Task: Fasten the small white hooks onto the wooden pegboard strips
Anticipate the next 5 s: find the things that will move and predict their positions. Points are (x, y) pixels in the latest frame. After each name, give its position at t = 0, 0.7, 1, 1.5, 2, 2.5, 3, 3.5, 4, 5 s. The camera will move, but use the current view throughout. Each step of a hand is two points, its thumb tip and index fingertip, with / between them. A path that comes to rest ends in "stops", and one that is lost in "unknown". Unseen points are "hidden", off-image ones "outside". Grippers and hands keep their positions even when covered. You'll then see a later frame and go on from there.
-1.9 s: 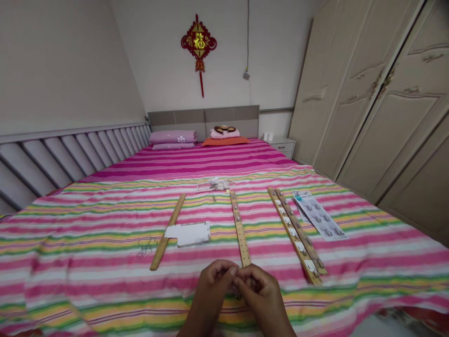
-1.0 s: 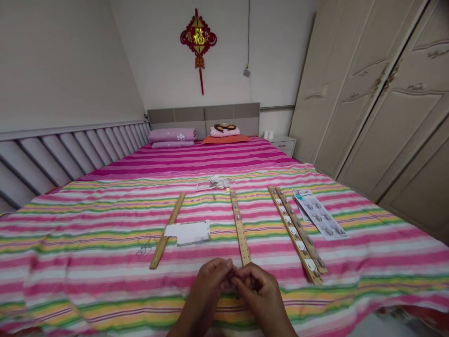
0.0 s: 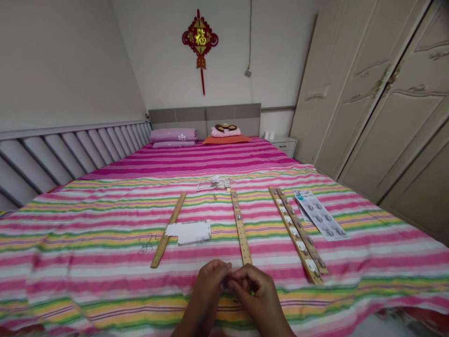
clear adhesive hook: (232, 284) (231, 285) (231, 288) (232, 285) (233, 287) (232, 290) (229, 284) (234, 288) (237, 288) (255, 262)
left hand: (233, 263)/(228, 274) (231, 270)/(230, 280) (230, 278)/(230, 286) (227, 281)/(231, 287) (230, 279)/(231, 286) (220, 283)/(228, 286) (231, 279)/(230, 285) (234, 274)/(231, 279) (236, 276)/(232, 283) (232, 259)/(229, 266)
right hand: (230, 281)/(231, 285) (229, 287)/(234, 289) (229, 292)/(233, 292) (231, 290)/(236, 291) (229, 294)/(236, 295) (232, 295)/(235, 296) (233, 288)/(235, 286) (234, 279)/(231, 278) (240, 280)/(233, 285) (265, 252)/(262, 253)

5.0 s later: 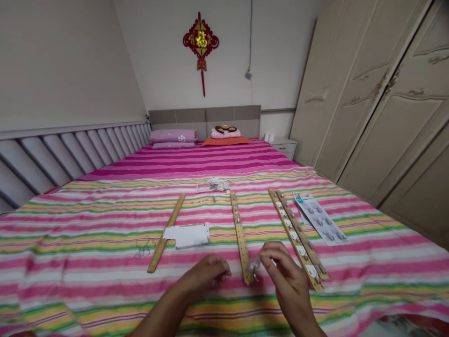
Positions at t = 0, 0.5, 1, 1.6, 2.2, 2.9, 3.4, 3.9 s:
clear adhesive hook: (255, 269) (260, 254) (253, 240) (243, 232) stops
left hand: (230, 265)/(227, 272) (212, 195)/(213, 196) unknown
right hand: (265, 259)/(261, 260) (265, 243)/(264, 246) (255, 230)/(256, 236) (244, 225)/(246, 228) stops

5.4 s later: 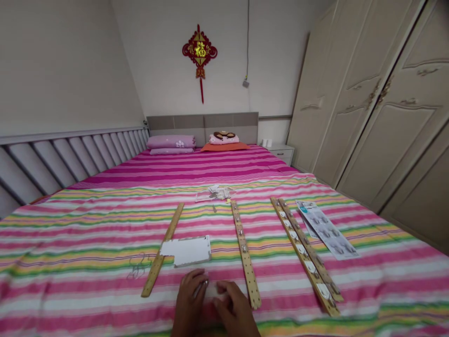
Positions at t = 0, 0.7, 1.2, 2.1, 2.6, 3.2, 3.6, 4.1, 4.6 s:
clear adhesive hook: (212, 290) (233, 301) (240, 308) (244, 312) (247, 313) (243, 312) (244, 314) (243, 320) (245, 321)
left hand: (205, 283)/(209, 279) (227, 295)/(228, 290) (233, 287)/(237, 288) (242, 291)/(246, 301) (248, 297)/(248, 293) (241, 290)/(241, 299) (240, 294)/(240, 300) (236, 300)/(233, 309) (239, 305)/(236, 314)
right hand: (218, 299)/(215, 287) (238, 300)/(239, 295) (244, 304)/(242, 304) (245, 300)/(243, 304) (247, 297)/(246, 303) (244, 299)/(244, 298) (245, 300)/(246, 299) (241, 309)/(243, 310) (244, 307)/(247, 302)

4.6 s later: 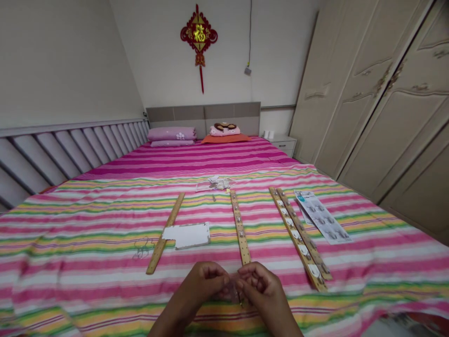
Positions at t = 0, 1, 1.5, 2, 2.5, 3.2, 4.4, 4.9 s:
clear adhesive hook: (239, 291) (240, 286) (238, 289) (238, 294) (237, 306) (235, 278) (254, 242) (249, 243)
left hand: (233, 278)/(230, 286) (237, 268)/(235, 279) (234, 270)/(229, 279) (236, 274)/(228, 282) (236, 283)/(228, 289) (237, 261)/(231, 268) (217, 182)/(215, 180) (237, 248)/(237, 249)
right hand: (237, 279)/(241, 276) (241, 275)/(238, 270) (239, 278)/(237, 276) (238, 281)/(236, 285) (241, 291)/(235, 299) (250, 277)/(242, 277) (265, 242)/(263, 247) (251, 240)/(252, 242)

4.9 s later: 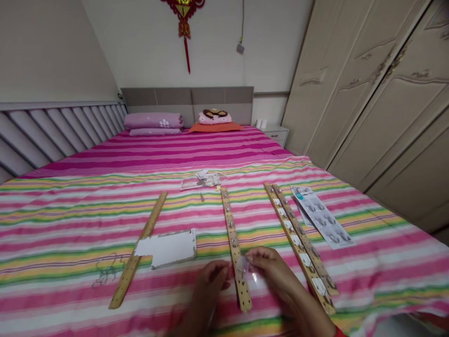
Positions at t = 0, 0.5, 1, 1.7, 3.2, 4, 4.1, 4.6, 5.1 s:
white cardboard backing card: (169, 247) (169, 247) (169, 247) (169, 247) (168, 249) (198, 207) (199, 192) (204, 181) (204, 181)
left hand: (229, 266)/(228, 265) (234, 269)/(235, 268) (232, 269)/(235, 261) (233, 268)/(237, 258) (181, 263)/(187, 253) (190, 256)/(186, 242) (193, 256)/(191, 245) stops
right hand: (247, 257)/(248, 258) (241, 251)/(241, 250) (240, 250)/(241, 250) (239, 250)/(242, 250) (244, 270)/(250, 281) (209, 205)/(208, 206) (208, 191)/(207, 192) (238, 191)/(236, 191) unknown

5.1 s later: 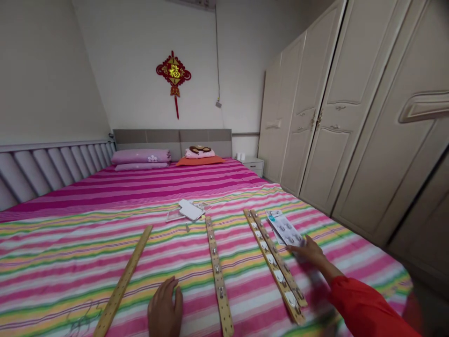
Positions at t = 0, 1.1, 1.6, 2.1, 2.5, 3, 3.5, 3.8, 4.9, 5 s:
blister pack of hooks: hidden (236, 303) outside outside outside outside outside outside outside outside
left hand: (179, 288)/(179, 281) (172, 289)/(178, 283) (181, 315)/(188, 317) outside (190, 336)/outside outside outside outside (179, 319)/(183, 326) (180, 319)/(182, 329)

